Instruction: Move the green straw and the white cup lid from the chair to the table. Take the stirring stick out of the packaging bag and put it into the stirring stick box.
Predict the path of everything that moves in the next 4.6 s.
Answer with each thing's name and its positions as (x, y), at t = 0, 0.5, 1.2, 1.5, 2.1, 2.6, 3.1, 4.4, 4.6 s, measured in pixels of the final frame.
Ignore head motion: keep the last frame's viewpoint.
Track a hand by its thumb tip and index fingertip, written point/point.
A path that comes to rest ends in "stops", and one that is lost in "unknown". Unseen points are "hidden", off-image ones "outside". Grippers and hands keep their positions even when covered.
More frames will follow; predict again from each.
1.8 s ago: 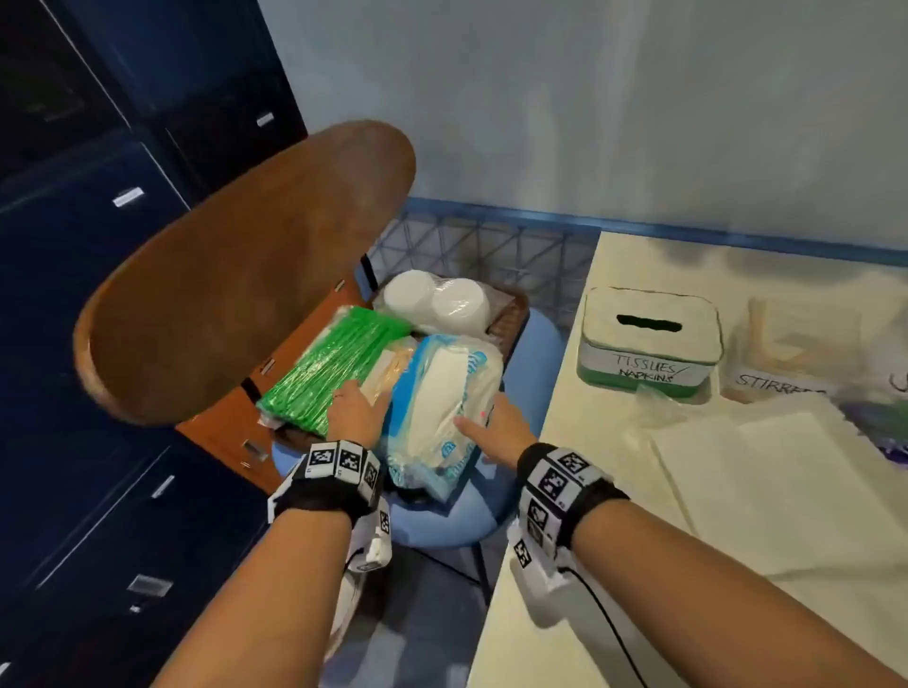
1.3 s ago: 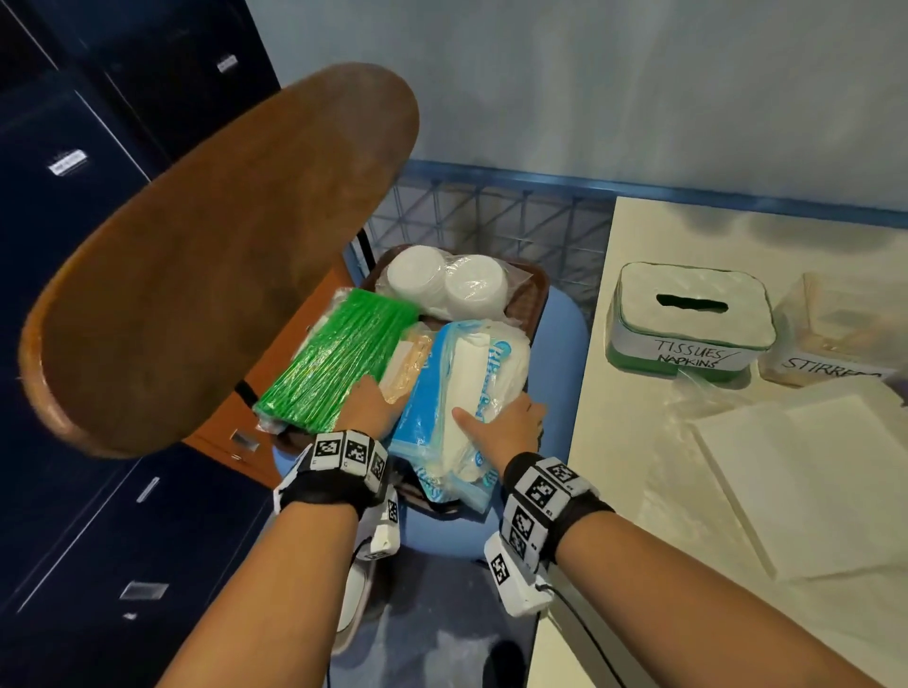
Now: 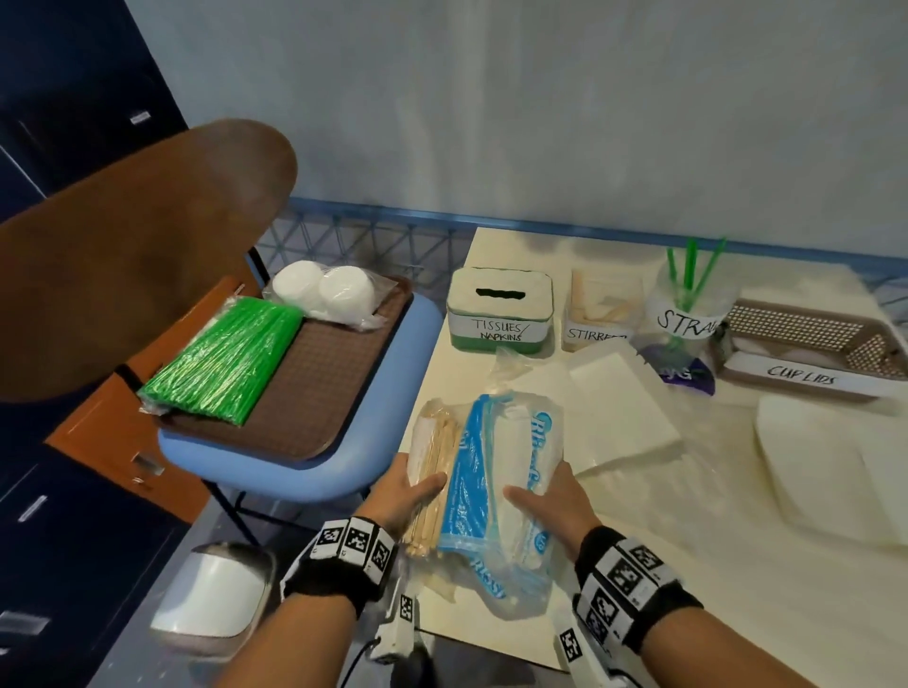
pack of green straws: (226, 357) (226, 357) (250, 355) (258, 365) (257, 352) (278, 335) (497, 388) (654, 494) (654, 494)
bag of white cup lids: (325, 291) (325, 291) (306, 287) (324, 291) (329, 341) (359, 325) (601, 398) (742, 518) (768, 540)
blue and white tissue pack: (502, 485) (510, 512) (510, 512) (510, 512) (510, 512) (510, 512) (510, 512) (510, 512) (518, 500)
clear zip bag of wooden stirrers: (430, 478) (424, 481) (424, 481) (424, 481) (424, 481) (424, 481) (424, 481) (424, 481) (442, 460)
left hand: (451, 474)/(426, 465) (375, 421)/(350, 415) (236, 369)/(176, 347) (235, 363)/(195, 362) (246, 354)/(209, 358) (273, 345)/(250, 335) (501, 401)/(456, 372) (583, 452)/(567, 428) (460, 430)/(439, 413)
right hand: (503, 493)/(538, 464) (472, 402)/(502, 352) (277, 268)/(309, 252) (302, 281)/(334, 267) (285, 319)/(336, 322) (326, 303)/(352, 304) (570, 371)/(600, 356) (686, 436)/(713, 395) (527, 440)/(533, 401)

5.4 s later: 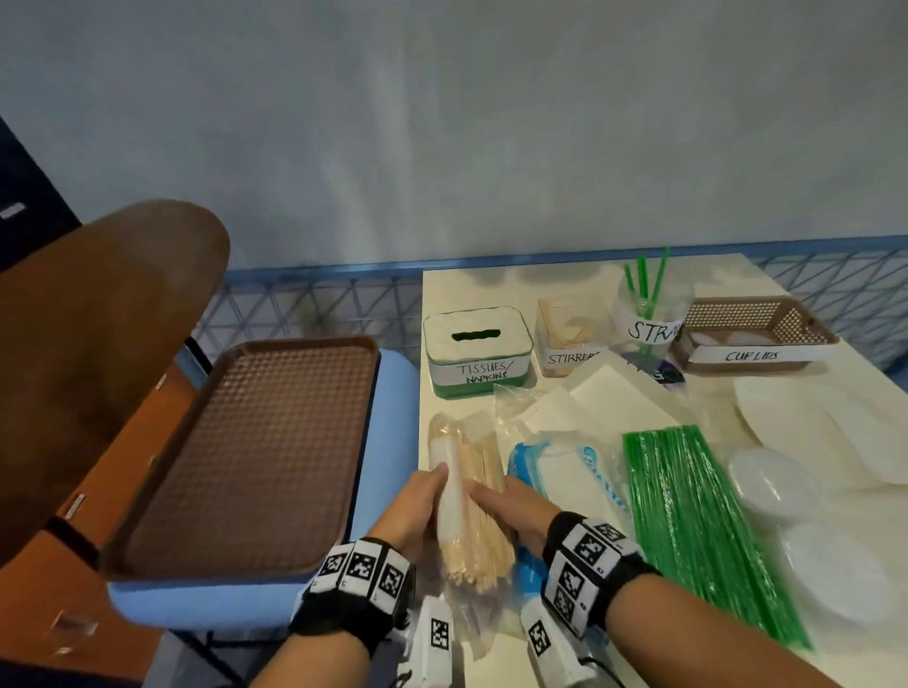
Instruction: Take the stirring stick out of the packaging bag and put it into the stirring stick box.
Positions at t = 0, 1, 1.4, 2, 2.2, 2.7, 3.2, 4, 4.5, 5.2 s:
clear zip bag of wooden stirrers: (470, 504) (489, 462) (493, 460) (488, 463) (489, 471) (480, 464) (482, 478) (480, 479) (491, 480) (481, 474)
bundle of wooden stirrers: hidden hidden hidden hidden hidden hidden hidden (481, 430) (486, 420) (545, 393)
left hand: (450, 468)/(455, 492) (495, 426)/(505, 431) (499, 426)/(502, 430) (477, 413)/(477, 417) (513, 426)/(505, 430) (415, 424)/(415, 418) (447, 426)/(458, 398) (439, 440)/(442, 401) (457, 406)/(478, 370) (444, 419)/(466, 385)
right hand: (454, 481)/(463, 478) (496, 421)/(493, 422) (509, 412)/(510, 413) (506, 409)/(510, 414) (509, 401)/(506, 405) (566, 392)/(556, 386) (467, 434)/(468, 427) (478, 451)/(496, 438) (466, 447)/(468, 442) (528, 369)/(530, 382)

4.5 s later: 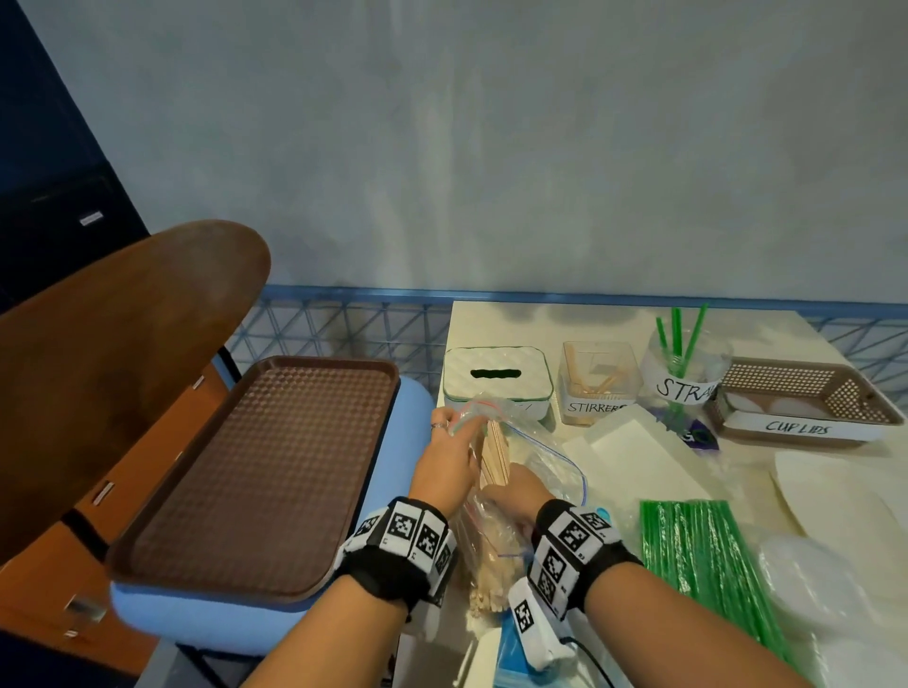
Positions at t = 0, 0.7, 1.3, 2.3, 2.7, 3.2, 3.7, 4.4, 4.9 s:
clear zip bag of wooden stirrers: (497, 528) (488, 517) (498, 504) (495, 519) stops
bundle of wooden stirrers: (495, 465) (558, 447) (593, 397) (653, 287) (631, 308) (594, 346) (597, 344) (581, 349) (580, 357)
left hand: (464, 449)/(490, 413) (451, 460)/(477, 427) (503, 400)/(501, 423) (588, 317)/(591, 342) (602, 384)/(571, 332) (583, 372)/(578, 359) (574, 358)/(570, 352) (588, 351)/(569, 317) (600, 341)/(588, 324)
right hand: (471, 491)/(475, 485) (542, 419)/(542, 434) (583, 357)/(579, 367) (617, 275)/(617, 275) (609, 297)/(619, 291) (574, 350)/(582, 348) (575, 351)/(578, 359) (573, 374)/(573, 376) (575, 370)/(572, 378)

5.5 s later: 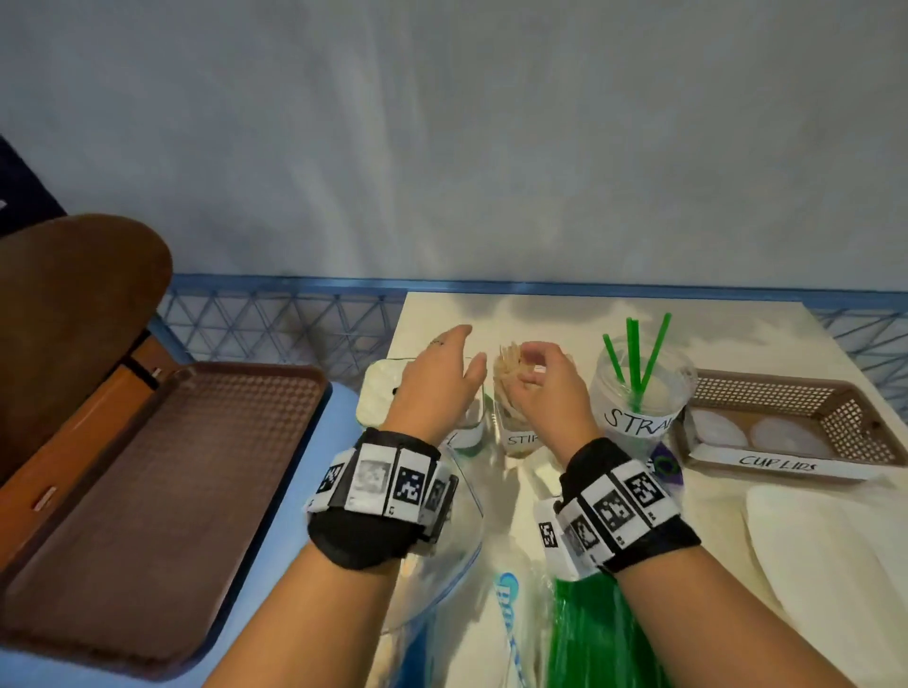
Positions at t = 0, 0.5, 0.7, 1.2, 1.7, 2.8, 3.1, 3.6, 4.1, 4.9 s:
clear zip bag of wooden stirrers: (426, 579) (409, 536) (410, 545) (415, 556) (427, 545) (415, 552) (424, 546) (440, 563) stops
bundle of wooden stirrers: hidden hidden hidden (393, 547) (410, 531) (405, 527) (456, 499) (572, 344) (569, 346) (542, 368)
left hand: (482, 349)/(472, 320) (363, 558)/(330, 530) (333, 571)/(329, 560) (336, 564)/(334, 574) (352, 554)/(383, 484) (349, 507)/(386, 469) (364, 498)/(387, 479) (444, 353)/(435, 321) (544, 433)/(507, 329) (532, 417)/(510, 333)
right hand: (505, 373)/(522, 342) (371, 573)/(377, 553) (384, 568)/(425, 537) (364, 571)/(420, 553) (370, 553)/(386, 529) (376, 524)/(374, 523) (456, 457)/(450, 475) (566, 304)/(562, 309) (552, 321)/(561, 318) (525, 362)/(544, 363)

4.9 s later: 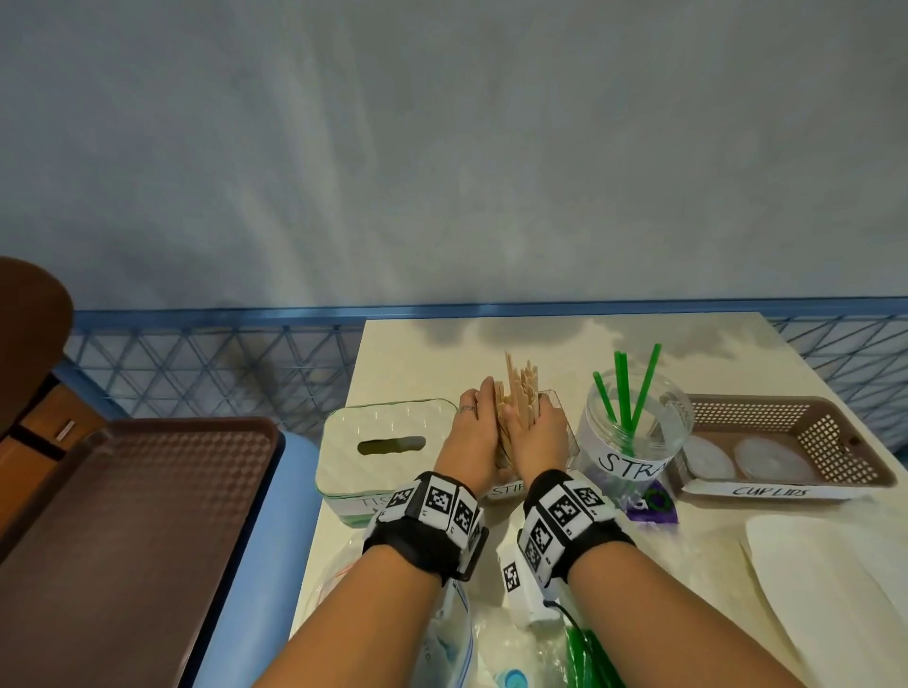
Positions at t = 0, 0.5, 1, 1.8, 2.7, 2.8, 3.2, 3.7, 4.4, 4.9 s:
clear zip bag of wooden stirrers: (428, 631) (428, 631) (428, 631) (428, 631) (428, 631) (428, 631) (428, 631) (428, 631) (395, 616) (378, 633)
bundle of wooden stirrers: (522, 404) (515, 402) (546, 404) (520, 409) (524, 421) (524, 421) (524, 421) hidden hidden hidden
left hand: (519, 465)/(488, 372) (520, 471)/(487, 373) (517, 462)/(476, 365) (500, 421)/(486, 372) (486, 465)/(471, 402) (484, 465)/(470, 401) (480, 460)/(465, 396) (481, 464)/(464, 395) (367, 619)/(316, 572) (304, 664)/(313, 657)
right hand: (505, 402)/(524, 399) (495, 400)/(507, 390) (523, 390)/(553, 377) (498, 405)/(521, 380) (509, 505)/(521, 496) (504, 509)/(522, 488) (518, 494)/(527, 491) (527, 392)/(523, 385) (367, 663)/(371, 635) (356, 673)/(391, 624)

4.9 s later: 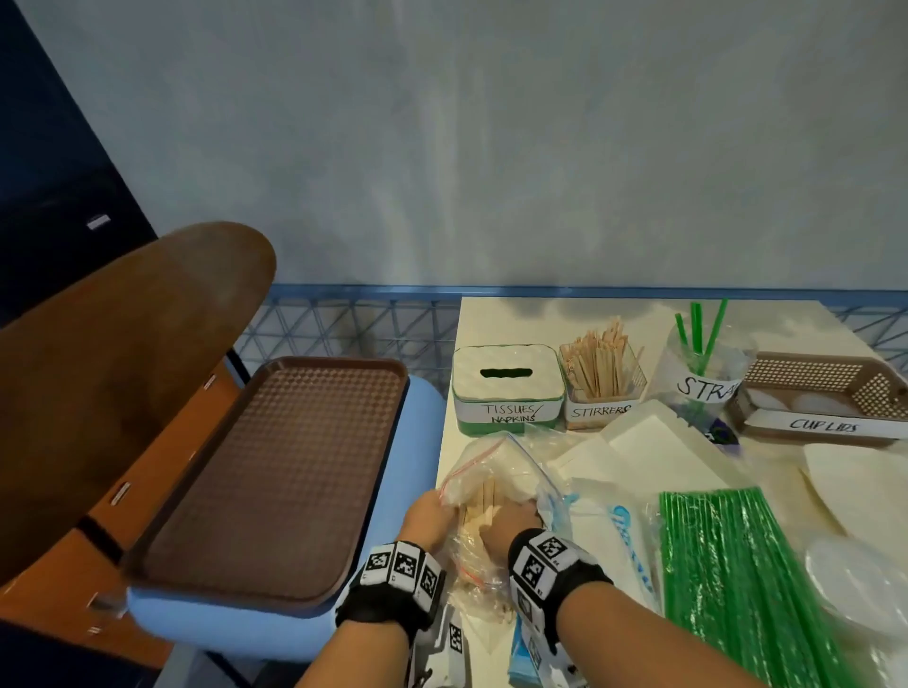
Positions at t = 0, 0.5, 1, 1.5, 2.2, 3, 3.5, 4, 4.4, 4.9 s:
clear zip bag of wooden stirrers: (490, 518) (511, 518) (522, 515) (524, 512) (506, 513) (533, 504) stops
bundle of wooden stirrers: (487, 508) (497, 506) (503, 490) (512, 486) (565, 463) (606, 374) (612, 375) (605, 370) (679, 313) (637, 329)
left hand: (454, 507)/(455, 511) (486, 507)/(466, 494) (479, 455)/(498, 424) (491, 449)/(508, 433) (450, 462)/(474, 443) (558, 381)/(582, 428) (569, 383)/(579, 434) (551, 364)/(596, 411) (611, 340)/(572, 317) (599, 402)/(577, 324)
right hand: (488, 522)/(508, 500) (489, 520)/(488, 512) (483, 492)/(479, 496) (482, 492)/(486, 470) (559, 444)/(555, 435) (585, 363)/(608, 334) (586, 353)/(602, 340) (579, 355)/(589, 336) (652, 296)/(651, 296) (614, 320)/(619, 321)

